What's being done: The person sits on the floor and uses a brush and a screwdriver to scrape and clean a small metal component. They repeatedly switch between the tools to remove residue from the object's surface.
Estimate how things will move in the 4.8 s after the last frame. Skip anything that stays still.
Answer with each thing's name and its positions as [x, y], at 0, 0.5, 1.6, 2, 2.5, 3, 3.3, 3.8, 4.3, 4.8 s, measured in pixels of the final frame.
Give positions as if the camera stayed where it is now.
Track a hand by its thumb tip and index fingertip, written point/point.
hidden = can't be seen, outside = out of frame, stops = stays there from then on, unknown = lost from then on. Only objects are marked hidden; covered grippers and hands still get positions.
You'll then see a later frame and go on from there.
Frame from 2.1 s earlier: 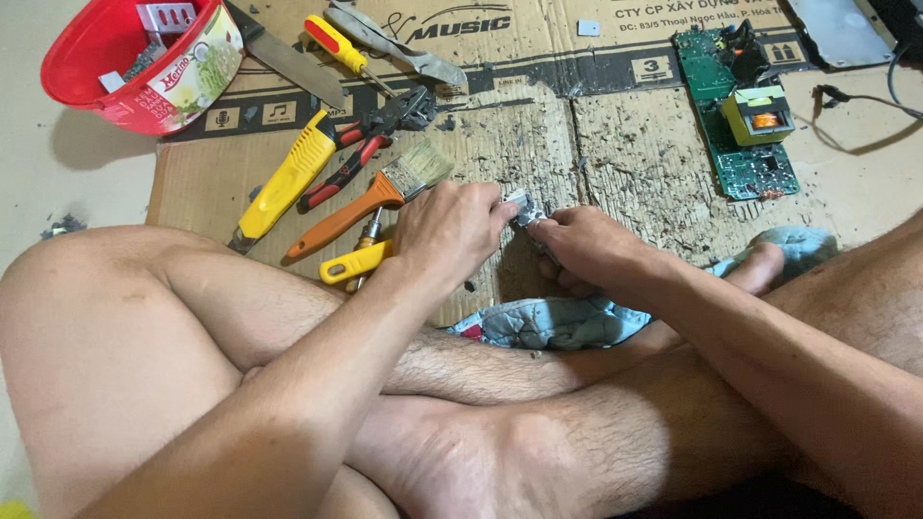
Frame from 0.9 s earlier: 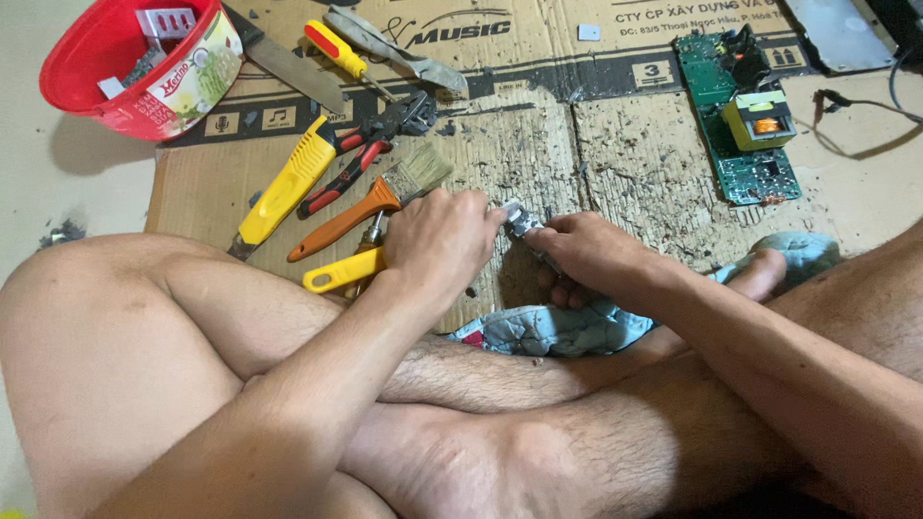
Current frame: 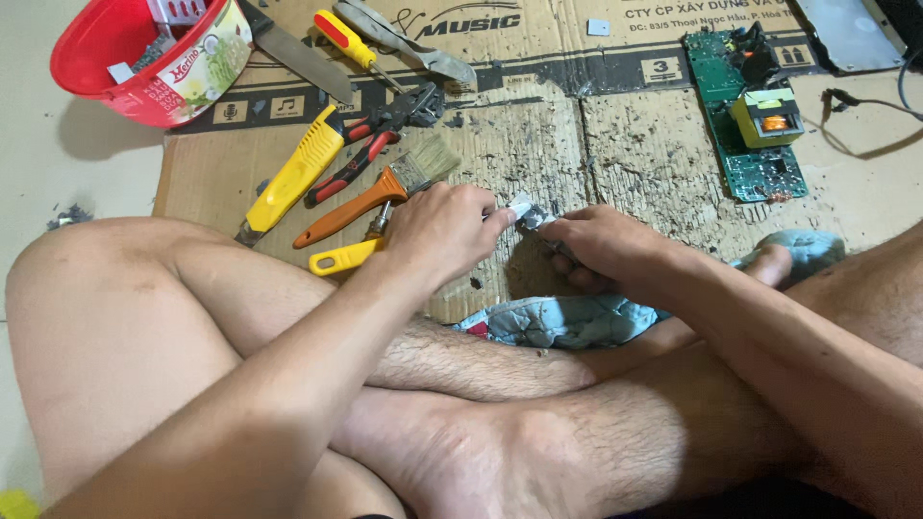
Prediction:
small metal heat sink plate: [538, 221] [559, 196] [534, 224] [528, 228] [524, 224] [524, 222] [524, 222] [525, 222] [523, 223] [517, 222]
yellow-handled knife: [415, 239] [415, 234] [411, 239] [399, 214] [400, 246] [395, 228] [414, 238] [406, 250] [406, 227] [396, 220]
left hand: [504, 214]/[486, 240] [497, 214]/[484, 245] [496, 221]/[481, 231] [470, 199]/[465, 216] [480, 218]/[473, 237] [466, 207]/[461, 219] [484, 208]/[472, 232] [489, 232]/[476, 237] [468, 205]/[467, 209] [463, 202]/[462, 212]
right hand: [540, 233]/[541, 246] [569, 175]/[561, 210] [522, 249]/[546, 226] [520, 258]/[539, 228] [527, 248]/[543, 233] [525, 246]/[547, 229] [524, 240]/[541, 232] [531, 244]/[544, 230] [530, 244]/[544, 233] [524, 247]/[540, 232]

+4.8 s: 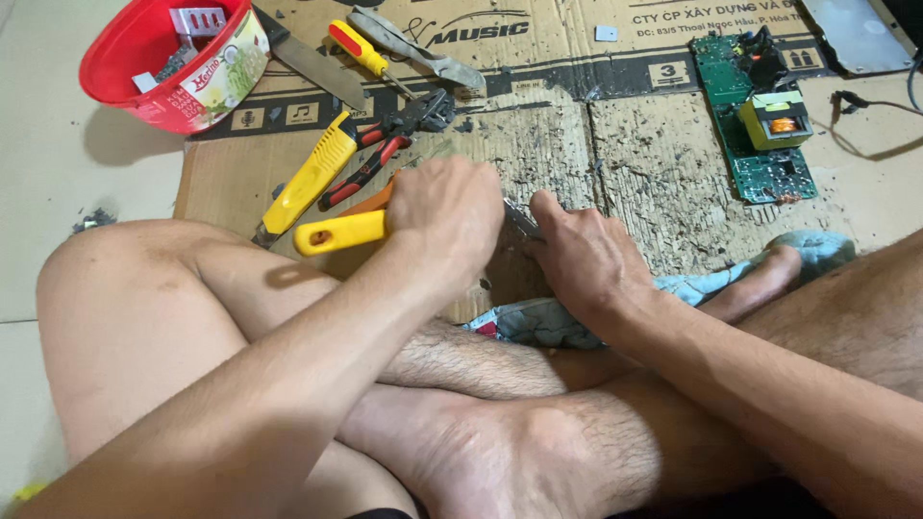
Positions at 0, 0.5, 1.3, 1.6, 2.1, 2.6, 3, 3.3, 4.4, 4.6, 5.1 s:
yellow-handled knife: [407, 222] [414, 231] [406, 229] [411, 247] [413, 251] [425, 251] [419, 244] [413, 233] [404, 250] [381, 260] [390, 260]
left hand: [471, 204]/[470, 214] [477, 214]/[478, 227] [467, 202]/[468, 214] [469, 230]/[475, 245] [491, 216]/[484, 241] [498, 215]/[497, 234] [496, 218]/[491, 234] [500, 215]/[484, 228] [469, 225]/[467, 236] [462, 222]/[450, 231] [472, 223]/[460, 235]

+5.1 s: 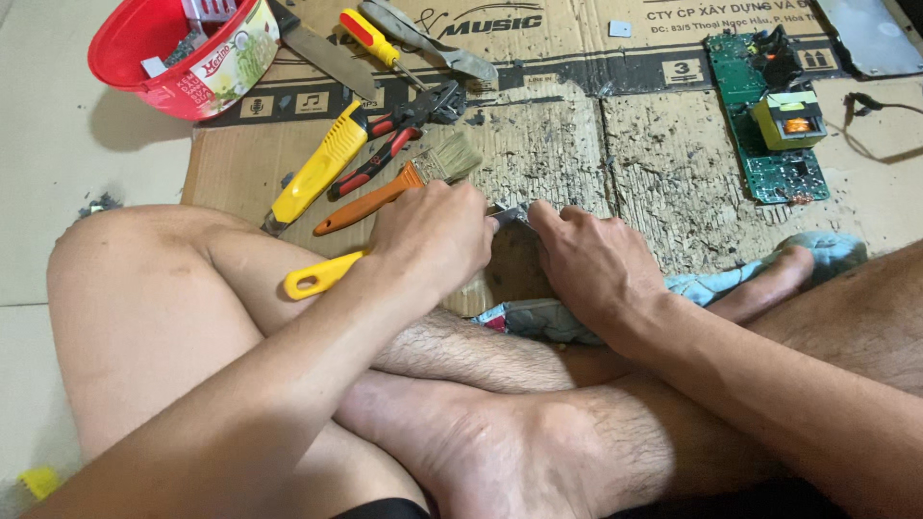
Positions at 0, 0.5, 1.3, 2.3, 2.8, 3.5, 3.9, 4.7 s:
small metal heat sink plate: [525, 221] [532, 229] [546, 214] stops
yellow-handled knife: [401, 251] [399, 257] [419, 216] [427, 228] [421, 233] [425, 227] [425, 235] [444, 240]
left hand: [484, 216]/[471, 227] [481, 227]/[471, 232] [491, 207]/[488, 213] [496, 218]/[490, 216] [490, 216]/[488, 222] [485, 224]/[485, 227] [499, 219]/[491, 219] [513, 223]/[513, 224]
right hand: [550, 240]/[548, 238] [551, 242]/[552, 243] [553, 238]/[574, 224] stops

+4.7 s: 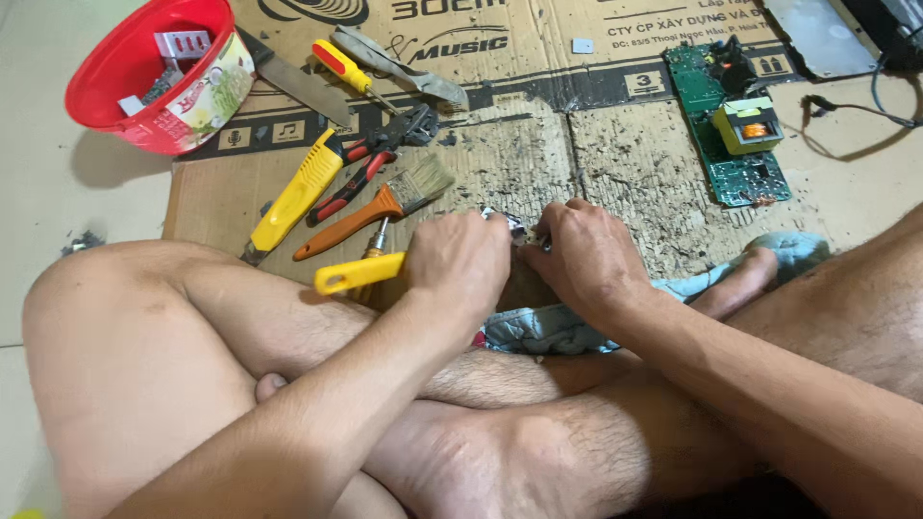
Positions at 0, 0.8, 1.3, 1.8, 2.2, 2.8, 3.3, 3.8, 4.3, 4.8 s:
small metal heat sink plate: [521, 231] [520, 232] [553, 211] [555, 214] [564, 214] [558, 207] [551, 212] [544, 218] [530, 217] [537, 213]
yellow-handled knife: [420, 261] [416, 259] [429, 259] [363, 276] stops
yellow and red screwdriver: [359, 79] [359, 79] [359, 79] [359, 79] [359, 79] [345, 107] [457, 232] [485, 248] [477, 259] [480, 287]
left hand: [486, 240]/[488, 240] [485, 241]/[486, 240] [471, 218]/[455, 238] [370, 199]/[356, 205] [398, 129]/[388, 108] [379, 126]/[377, 118] [493, 251]/[487, 241] [473, 270]/[503, 235] [475, 282]/[500, 251] [497, 269]/[514, 246]
right hand: [527, 250]/[545, 239] [529, 251]/[543, 239] [551, 225]/[556, 220] [551, 199]/[541, 222] [564, 211]/[555, 217] [569, 194]/[554, 198] [554, 198]/[541, 193] [542, 199]/[531, 192] [543, 214]/[527, 202] [555, 210]/[540, 207]

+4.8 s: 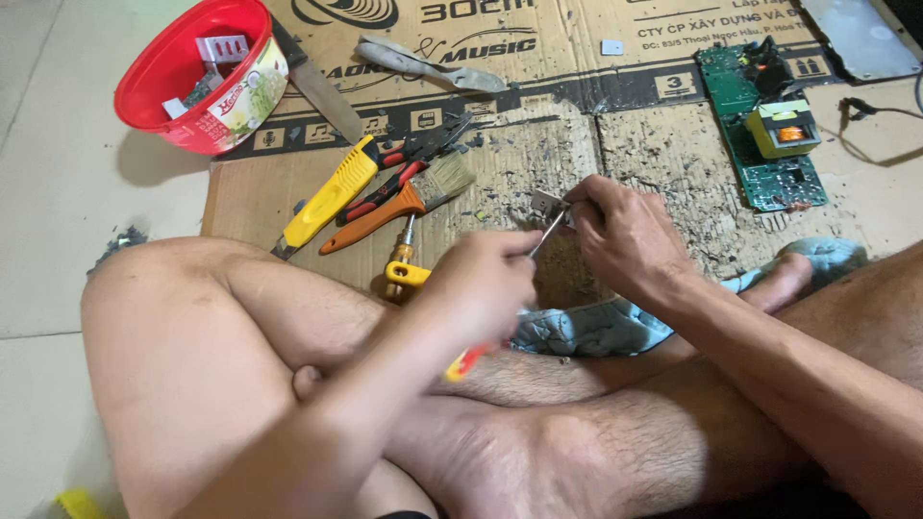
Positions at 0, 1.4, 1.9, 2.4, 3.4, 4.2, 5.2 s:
yellow and red screwdriver: [509, 284] [496, 262] [514, 278] [471, 279] [472, 286] [483, 284] [488, 288]
left hand: [525, 267]/[541, 245] [490, 270]/[520, 237] [544, 241]/[559, 247] [480, 269]/[484, 229] [492, 256]/[488, 223] [496, 260]/[497, 236] [500, 294]/[527, 263]
right hand: [583, 209]/[567, 206] [579, 209]/[559, 203] [577, 211]/[562, 209] [558, 209]/[554, 220] [572, 205]/[560, 224] [569, 211]/[561, 211] [559, 216]/[546, 211]

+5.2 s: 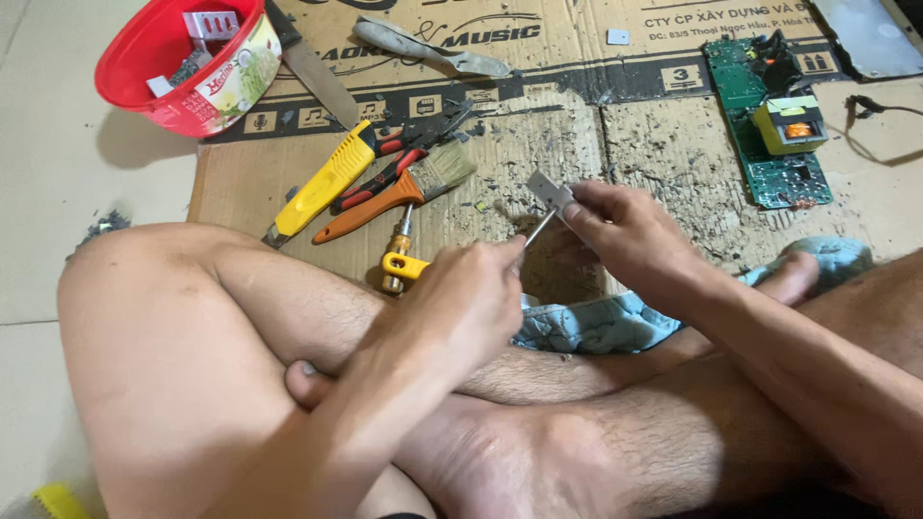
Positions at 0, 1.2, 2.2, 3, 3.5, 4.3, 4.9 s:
small metal heat sink plate: [561, 202] [568, 212] [575, 201] [563, 229] [586, 214] [577, 207] [580, 208]
yellow and red screwdriver: [495, 280] [499, 273] [511, 277] [493, 282] [476, 281] [484, 261] [502, 254]
left hand: [505, 287]/[531, 255] [516, 289]/[545, 271] [540, 239]/[566, 241] [509, 281]/[520, 271] [517, 282]/[490, 254] [464, 300]/[500, 262] [505, 272]/[520, 242]
right hand: [564, 207]/[551, 202] [580, 213]/[564, 222] [584, 212]/[572, 204] [566, 240]/[555, 240] [581, 205]/[581, 192] [574, 205]/[557, 212] [585, 211]/[577, 216]

